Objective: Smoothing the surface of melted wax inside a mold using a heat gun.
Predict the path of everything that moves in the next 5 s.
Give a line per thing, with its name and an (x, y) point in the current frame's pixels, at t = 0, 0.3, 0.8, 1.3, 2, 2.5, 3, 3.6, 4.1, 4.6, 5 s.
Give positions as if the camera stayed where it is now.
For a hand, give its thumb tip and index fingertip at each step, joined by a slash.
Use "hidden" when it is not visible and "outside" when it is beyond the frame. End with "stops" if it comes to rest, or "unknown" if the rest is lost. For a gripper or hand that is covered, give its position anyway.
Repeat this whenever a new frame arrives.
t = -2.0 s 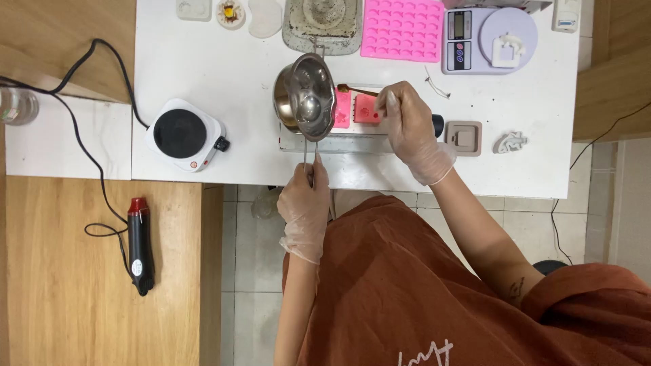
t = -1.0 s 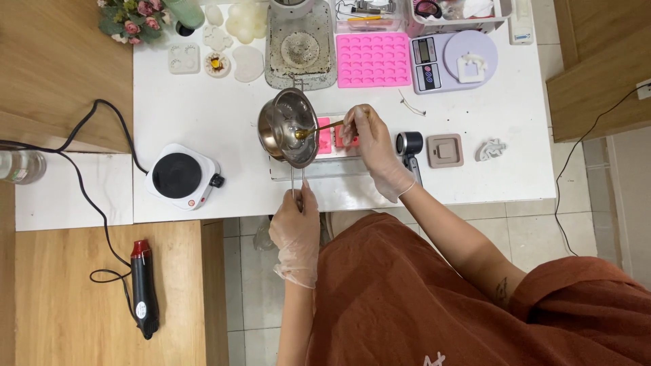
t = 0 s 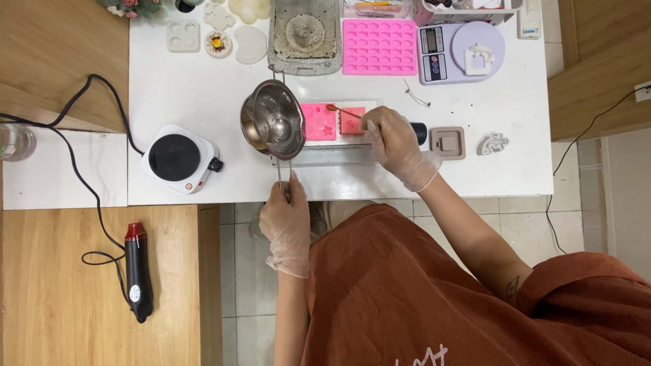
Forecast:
small gold spoon: (352, 114) (322, 117) (329, 113) (342, 107) (331, 112) (316, 122) (341, 107) (336, 113) (313, 123) (334, 111) (339, 110)
right hand: (368, 122)/(369, 124) (346, 115)/(338, 123) (370, 97)/(358, 108) (380, 93)/(369, 107) (348, 120)/(352, 123) (348, 110)/(340, 121) (380, 93)/(369, 105) (353, 120)/(354, 123) (339, 118)/(332, 127) (374, 97)/(363, 109) (370, 103)/(361, 112)

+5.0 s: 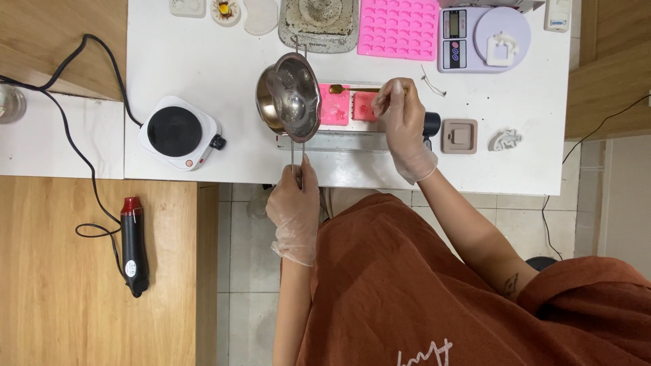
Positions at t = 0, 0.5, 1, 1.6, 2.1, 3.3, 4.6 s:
small gold spoon: (361, 89) (354, 94) (337, 94) (324, 105) (342, 90) (321, 102) (352, 88)
right hand: (397, 85)/(385, 94) (370, 108)/(370, 108) (377, 90)/(363, 100) (366, 83)/(352, 102) (388, 74)/(374, 88) (356, 101)/(345, 107) (385, 83)/(376, 93)

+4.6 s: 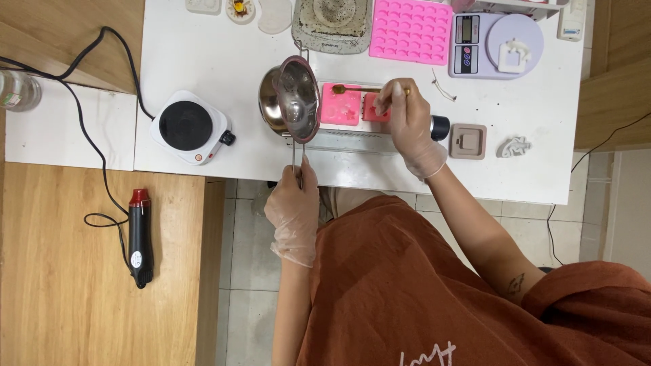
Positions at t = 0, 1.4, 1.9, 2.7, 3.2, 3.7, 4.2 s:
steel melting pot with wire handle: (290, 99) (298, 99) (288, 104) (249, 120) stops
small gold spoon: (363, 89) (330, 112) (364, 88) (360, 93) (357, 96) stops
left hand: (306, 163)/(303, 180) (311, 162)/(307, 181) (305, 166)/(303, 186) (276, 177)/(284, 195) stops
right hand: (396, 85)/(386, 95) (371, 94)/(357, 108) (404, 84)/(390, 92) (386, 95)/(378, 102) (380, 99)/(373, 106) stops

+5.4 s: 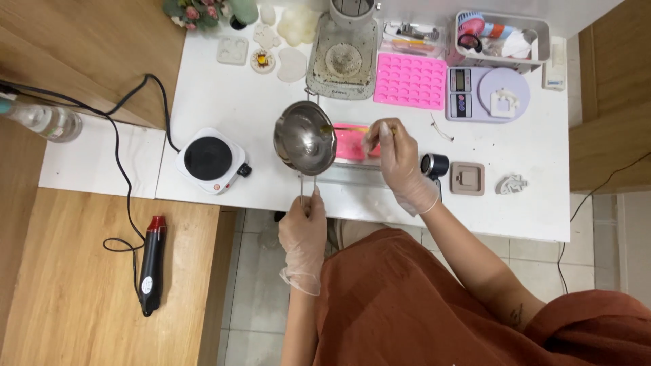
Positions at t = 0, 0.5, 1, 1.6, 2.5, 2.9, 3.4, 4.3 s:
steel melting pot with wire handle: (305, 137) (330, 128) (328, 117) (305, 122) (210, 154) (204, 148) (204, 148) (208, 133)
small gold spoon: (348, 128) (369, 124) (362, 121) (363, 117) (357, 117) (360, 106) (234, 157) (230, 142)
left hand: (317, 193)/(316, 209) (335, 184)/(330, 199) (334, 178)/(328, 193) (315, 179)/(313, 196) (237, 188)/(246, 201) (234, 182)/(243, 195) (232, 180)/(241, 190) (212, 185)/(212, 190)
right hand: (384, 126)/(373, 135) (396, 126)/(385, 132) (393, 124)/(382, 129) (406, 109)/(392, 118) (381, 123)/(379, 127) (400, 100)/(393, 104) (248, 141)/(240, 147) (317, 198)/(309, 202)

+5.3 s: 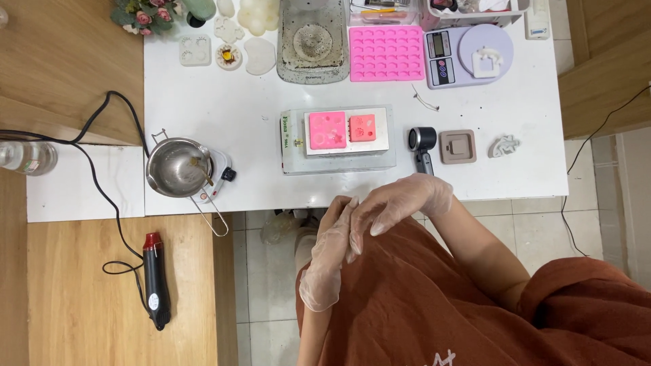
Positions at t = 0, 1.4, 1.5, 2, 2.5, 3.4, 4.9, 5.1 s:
black handheld mini fan: (422, 144) (422, 144) (422, 144) (422, 144) (422, 144) (421, 146) (342, 184) (349, 183)
left hand: (354, 200)/(361, 208) (341, 196)/(352, 199) (337, 196)/(349, 199) (324, 195)/(339, 195) (324, 199)/(335, 198) (322, 207)/(333, 213) (323, 187)/(330, 179) (327, 182)/(333, 172)
right hand: (377, 234)/(361, 249) (358, 210)/(351, 230) (356, 206)/(343, 212) (344, 215)/(337, 231) (337, 212)/(327, 228) (413, 168)/(428, 166) (348, 224)/(355, 185) (345, 207)/(346, 182)

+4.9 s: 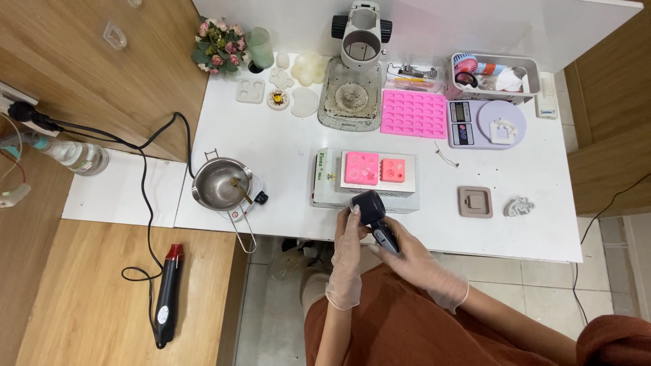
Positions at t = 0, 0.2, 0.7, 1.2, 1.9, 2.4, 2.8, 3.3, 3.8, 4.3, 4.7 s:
black handheld mini fan: (371, 211) (378, 210) (381, 144) (408, 144) (404, 150) (404, 167) (401, 156) (398, 160) (399, 163) (395, 161) (398, 174)
left hand: (354, 211)/(359, 206) (359, 206)/(363, 200) (347, 189)/(319, 178) (372, 174)/(341, 153) (385, 186)/(343, 160) (385, 188)/(344, 161) (382, 188)/(345, 166) stops
right hand: (373, 249)/(382, 215) (374, 230)/(374, 211) (385, 160)/(379, 136) (405, 166)/(413, 147) (397, 173)/(401, 153) (402, 190)/(399, 171) (400, 178)/(399, 163) (392, 184)/(403, 174) (391, 184)/(402, 169) (392, 183)/(399, 167) (402, 203)/(400, 180)

